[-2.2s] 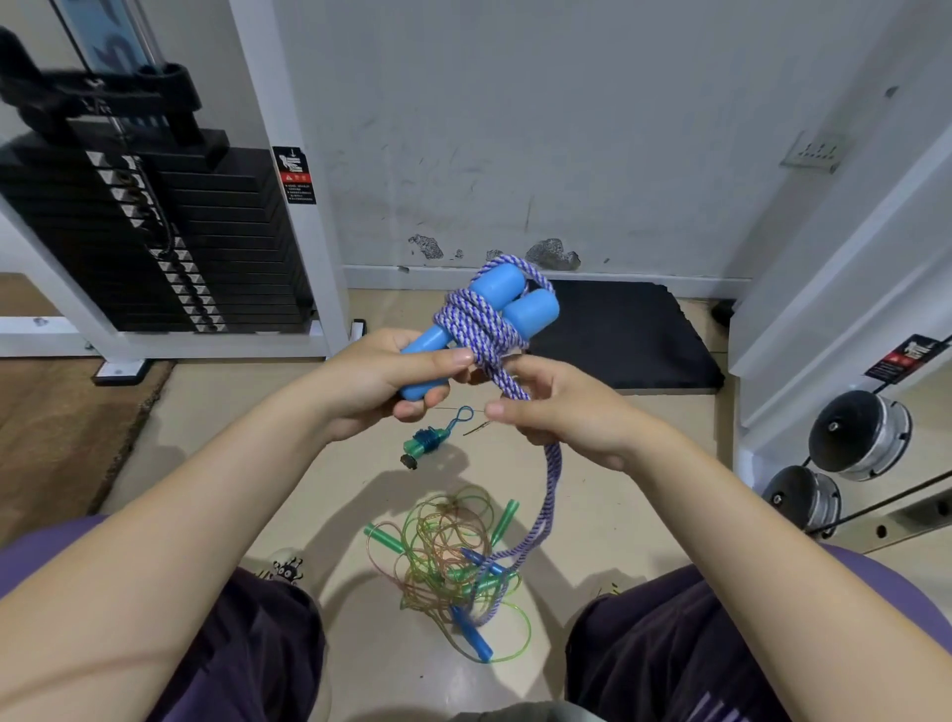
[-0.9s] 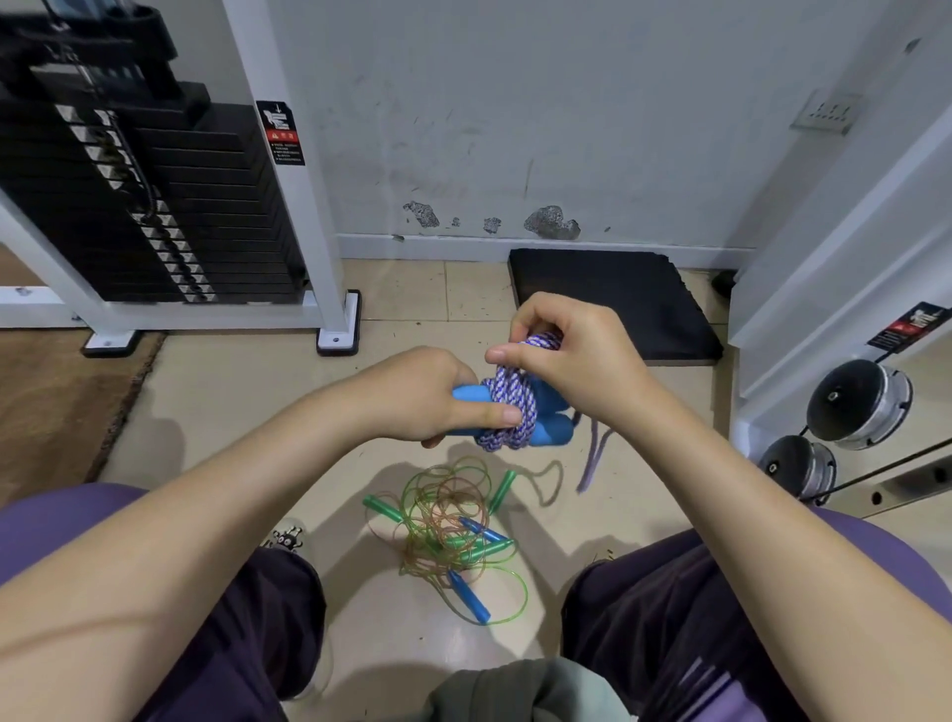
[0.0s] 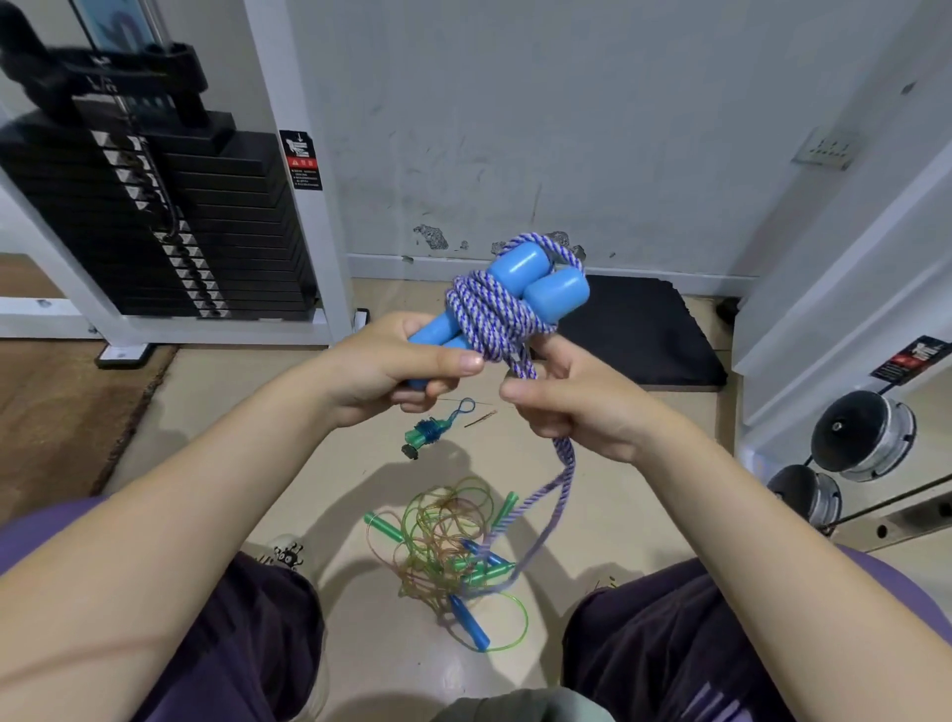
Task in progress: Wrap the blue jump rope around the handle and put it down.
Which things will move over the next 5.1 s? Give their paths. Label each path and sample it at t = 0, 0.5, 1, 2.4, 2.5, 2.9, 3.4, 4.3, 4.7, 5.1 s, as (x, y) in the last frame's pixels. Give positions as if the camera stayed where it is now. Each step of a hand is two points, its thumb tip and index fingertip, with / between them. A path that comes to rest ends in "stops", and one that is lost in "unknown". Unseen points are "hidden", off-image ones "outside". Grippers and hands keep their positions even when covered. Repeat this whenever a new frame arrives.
purple braided jump rope with light blue handles: (492, 316) (502, 320) (455, 300) (509, 425) (508, 425) (504, 437) (492, 430) (450, 339) (441, 340) (479, 394)
left hand: (484, 372)/(457, 367) (488, 359)/(477, 370) (459, 326)/(443, 341) (533, 426)/(467, 445) (537, 421)/(456, 437) (533, 440)/(436, 425) (520, 432)/(440, 428) (449, 297)/(411, 364) (434, 298)/(396, 361) (493, 371)/(418, 408)
right hand: (496, 392)/(491, 347) (491, 359)/(506, 402) (494, 364)/(517, 391) (490, 354)/(538, 373) (489, 353)/(537, 372) (498, 368)/(539, 372) (505, 371)/(531, 374) (483, 378)/(473, 395) (467, 392)/(484, 425) (519, 351)/(543, 378)

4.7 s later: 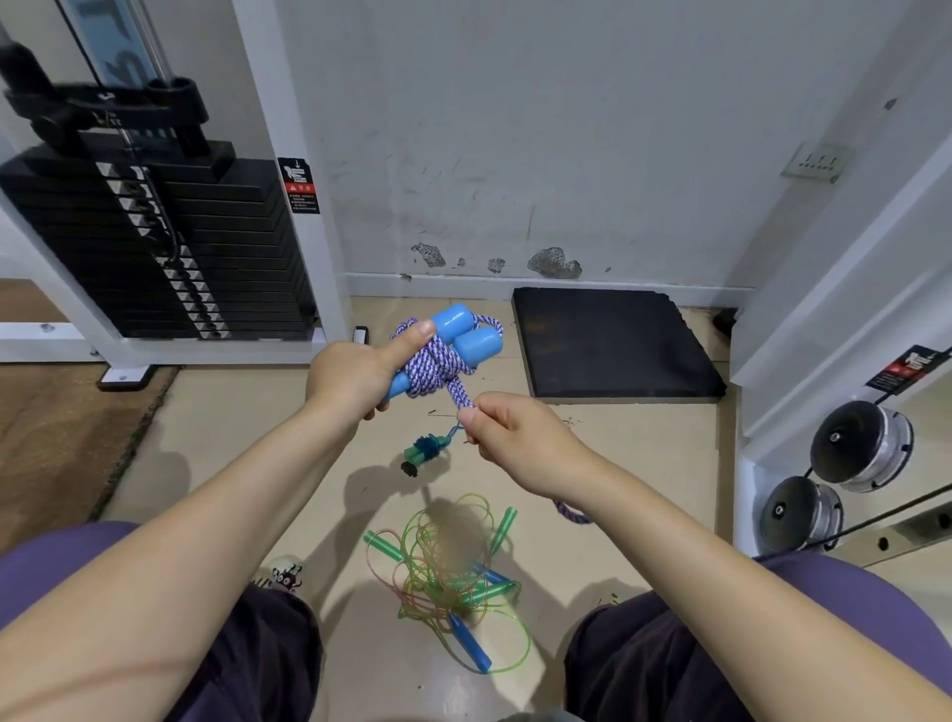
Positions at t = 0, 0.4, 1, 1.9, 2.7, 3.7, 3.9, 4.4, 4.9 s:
purple braided jump rope with light blue handles: (433, 360) (471, 413) (479, 451) (447, 446) (447, 441) (437, 394) (440, 409) (437, 437) (429, 437)
left hand: (426, 319)/(389, 381) (486, 389)/(412, 428) (518, 455)/(509, 423) (485, 400)/(472, 421) (479, 388)/(460, 419) (445, 329)/(464, 360) (472, 354)/(466, 373) (475, 421)/(463, 416) (464, 417)/(458, 412)
right hand: (460, 411)/(477, 444) (509, 370)/(533, 397) (478, 389)/(503, 412) (510, 382)/(539, 408) (519, 420)/(518, 405) (534, 364)/(534, 373) (573, 324)/(564, 336) (584, 315)/(600, 332) (499, 442)/(500, 425)

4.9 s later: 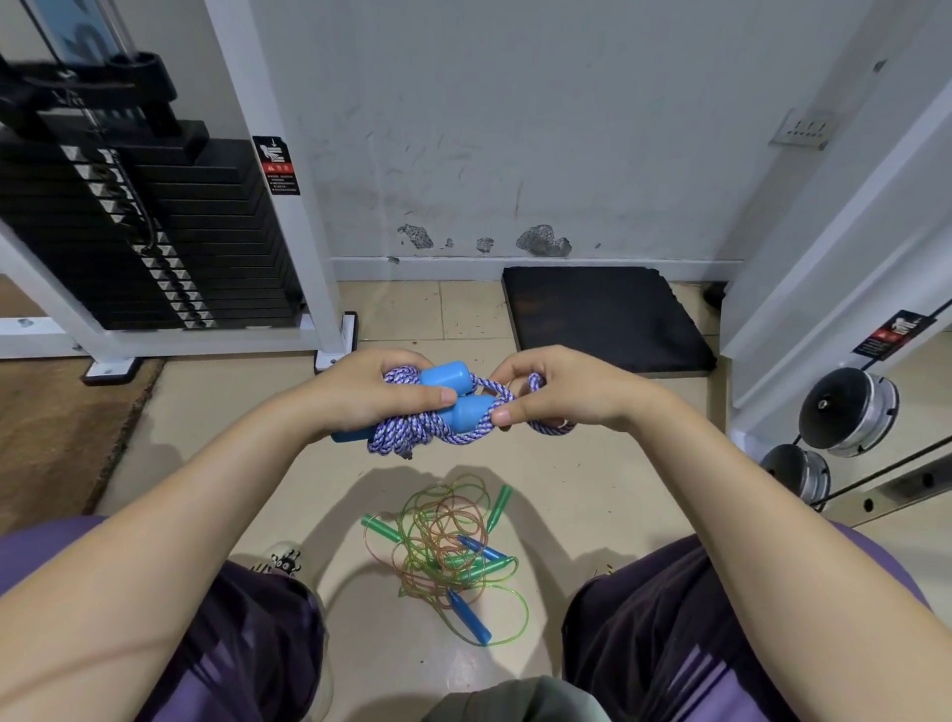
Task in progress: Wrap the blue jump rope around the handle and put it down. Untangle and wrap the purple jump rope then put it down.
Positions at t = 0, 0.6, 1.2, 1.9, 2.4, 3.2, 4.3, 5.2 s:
purple braided jump rope with light blue handles: (419, 417) (428, 422) (438, 386) (441, 383) (432, 355) (456, 431) stops
tangled bunch of green and orange jump ropes: (446, 546) (446, 546) (446, 546) (446, 546) (446, 546) (446, 546) (434, 495) (459, 486)
left hand: (454, 396)/(448, 390) (466, 397)/(445, 387) (448, 415)/(394, 410) (470, 414)/(431, 399) (440, 328)/(401, 362) (453, 429)/(434, 419) (445, 452)/(445, 445) (477, 408)/(463, 385)
right hand: (490, 419)/(490, 402) (465, 417)/(458, 382) (503, 365)/(486, 348) (493, 367)/(482, 360) (479, 350)/(501, 337) (491, 408)/(499, 405) (457, 444)/(451, 440) (543, 318)/(531, 330)

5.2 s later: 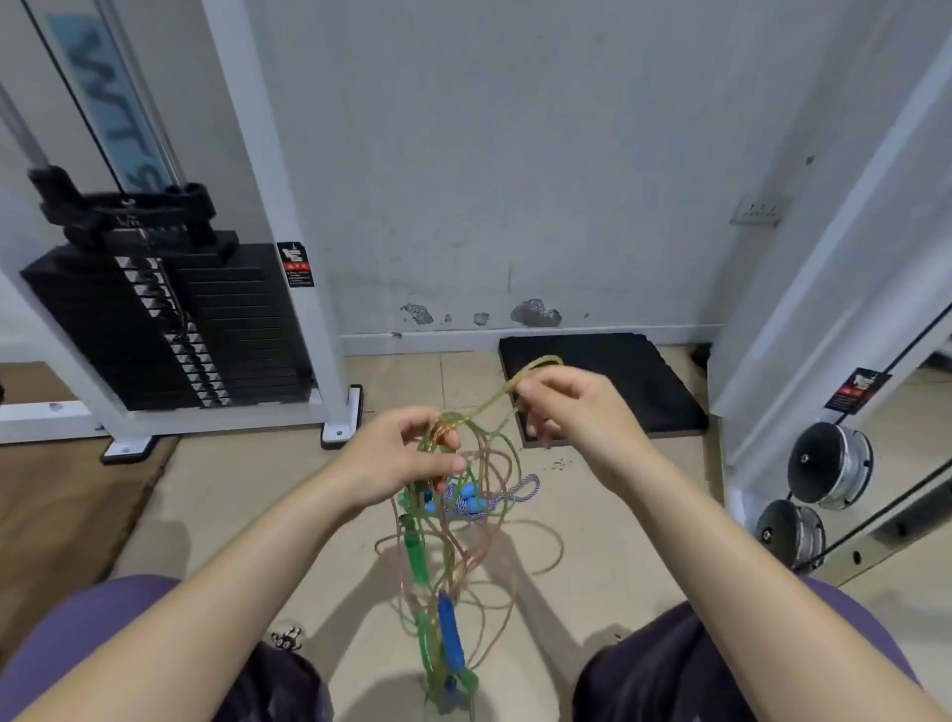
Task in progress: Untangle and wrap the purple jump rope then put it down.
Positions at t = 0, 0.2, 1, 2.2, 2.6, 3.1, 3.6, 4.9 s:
tangled bunch of green and orange jump ropes: (452, 543) (448, 579) (427, 618) (426, 636) (425, 638) (431, 636) (427, 633) (441, 606)
left hand: (467, 471)/(453, 450) (487, 505)/(465, 442) (428, 434)/(431, 462) (430, 410)/(435, 419) (452, 426)/(457, 428) (468, 466)/(476, 473) (473, 485)/(476, 474) (467, 501)/(467, 499)
right hand: (520, 389)/(510, 400) (477, 426)/(475, 426) (486, 433)/(490, 432) (484, 435)/(493, 424) (458, 462)/(456, 470) (476, 434)/(473, 427) (465, 443)/(458, 466) (481, 423)/(478, 432)

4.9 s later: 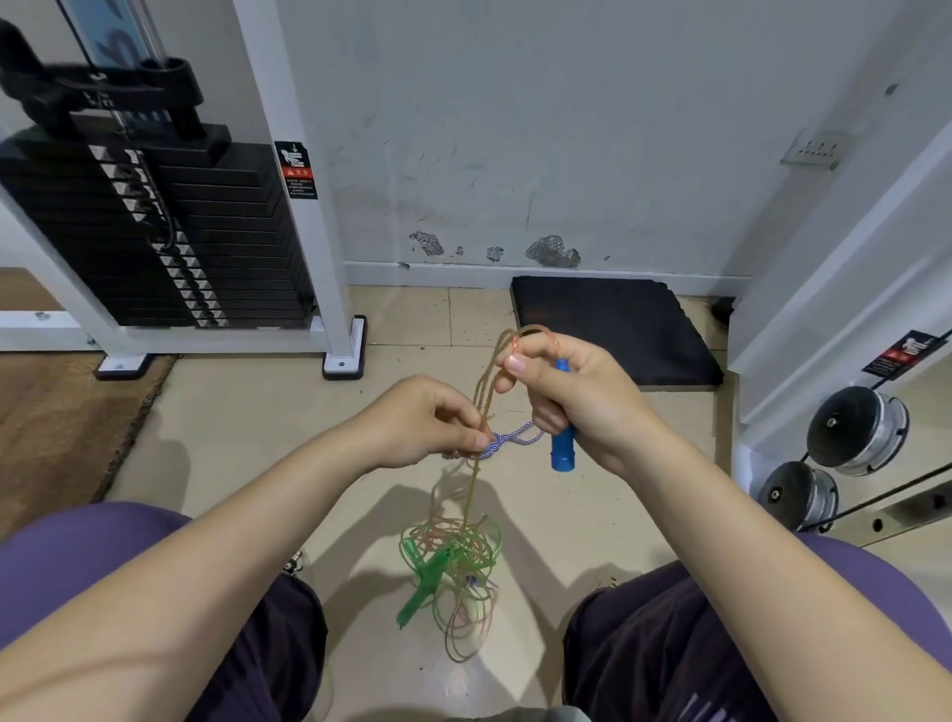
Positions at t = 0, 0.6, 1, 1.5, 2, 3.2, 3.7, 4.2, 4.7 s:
tangled bunch of green and orange jump ropes: (454, 551) (460, 518) (467, 499) (465, 497) (449, 476) (434, 491) (434, 497) (454, 492) (437, 501)
left hand: (486, 444)/(487, 442) (486, 448)/(489, 424) (500, 415)/(491, 422) (481, 396)/(489, 413) (470, 366)/(474, 388) (491, 396)/(476, 414) (482, 398)/(485, 421) (465, 422)/(464, 423) (487, 409)/(484, 415)
right hand: (510, 361)/(505, 371) (495, 388)/(500, 405) (517, 363)/(508, 347) (521, 355)/(506, 374) (509, 361)/(484, 393) (472, 433)/(485, 413) (479, 419)/(491, 412) (523, 356)/(527, 366) (480, 422)/(491, 396)

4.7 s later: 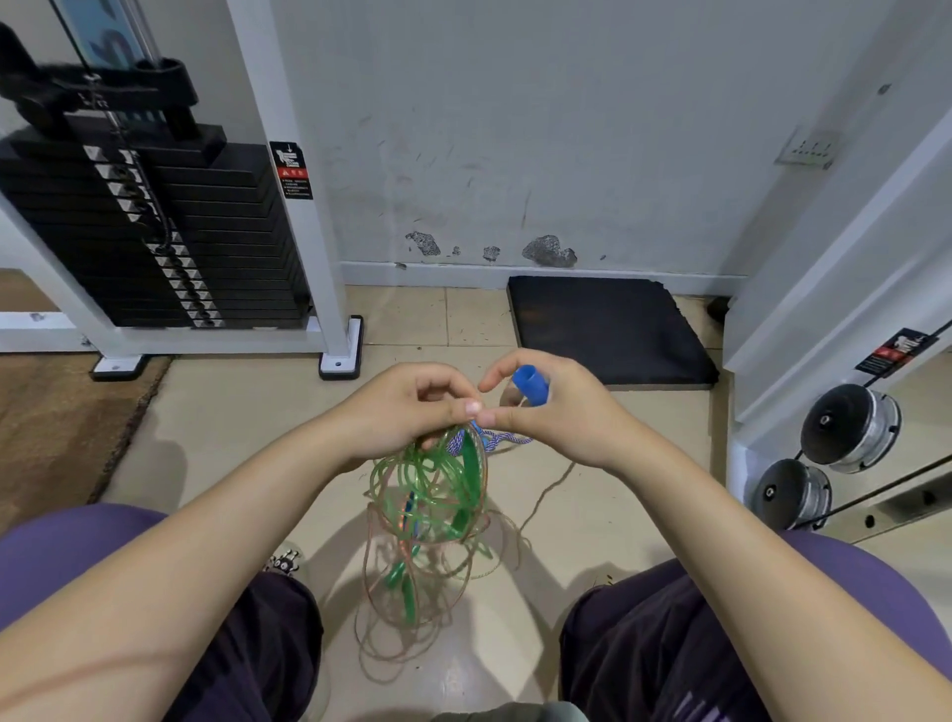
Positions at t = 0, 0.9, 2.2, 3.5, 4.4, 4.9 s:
tangled bunch of green and orange jump ropes: (430, 499) (444, 458) (392, 489) (467, 444) (447, 447) (458, 465)
left hand: (480, 407)/(477, 413) (423, 367)/(434, 364) (467, 436)/(444, 435) (474, 412)/(469, 393) (420, 385)/(452, 383) (483, 425)/(462, 411)
right hand: (473, 420)/(484, 394) (490, 430)/(501, 432) (496, 392)/(488, 357) (499, 387)/(501, 394) (520, 389)/(509, 383) (473, 426)/(479, 423)

